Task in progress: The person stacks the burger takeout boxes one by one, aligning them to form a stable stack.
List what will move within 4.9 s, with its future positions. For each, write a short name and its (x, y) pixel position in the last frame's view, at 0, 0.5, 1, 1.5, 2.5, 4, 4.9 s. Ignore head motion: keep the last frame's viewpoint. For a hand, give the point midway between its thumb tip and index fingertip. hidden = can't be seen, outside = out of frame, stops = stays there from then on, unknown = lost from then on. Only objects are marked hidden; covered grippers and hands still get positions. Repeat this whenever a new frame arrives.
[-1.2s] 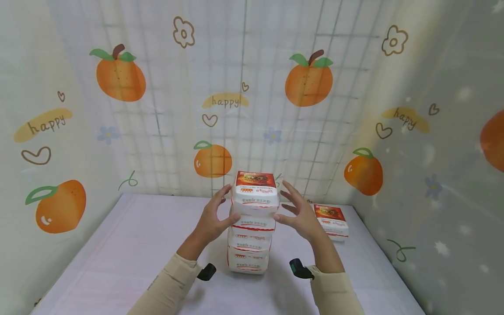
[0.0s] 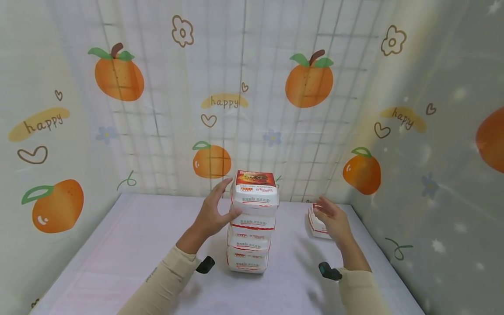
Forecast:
white and red burger box: (321, 222) (321, 222) (327, 217) (326, 217) (308, 217) stops
right hand: (330, 199) (344, 207) (354, 213) (347, 216) (334, 218) (325, 221) (327, 218)

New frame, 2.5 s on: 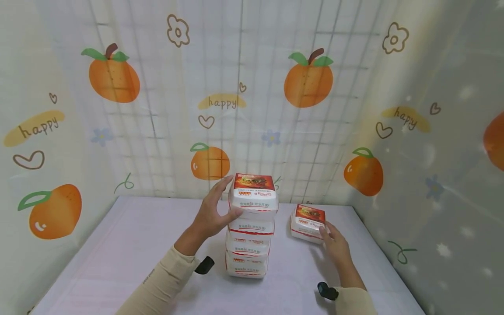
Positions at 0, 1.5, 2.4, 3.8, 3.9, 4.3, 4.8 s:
white and red burger box: (308, 223) (306, 221) (309, 220) (308, 206) (307, 204) (306, 197) (305, 187)
right hand: (335, 221) (326, 224) (328, 220) (330, 203) (330, 201) (331, 194) (332, 183)

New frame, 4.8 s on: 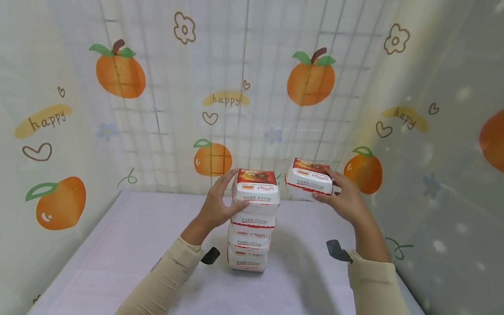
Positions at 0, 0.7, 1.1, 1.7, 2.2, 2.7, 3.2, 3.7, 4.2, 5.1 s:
white and red burger box: (310, 178) (304, 166) (293, 162) (279, 164) (271, 165) (263, 166) (262, 167) stops
right hand: (332, 180) (327, 169) (318, 166) (304, 165) unknown

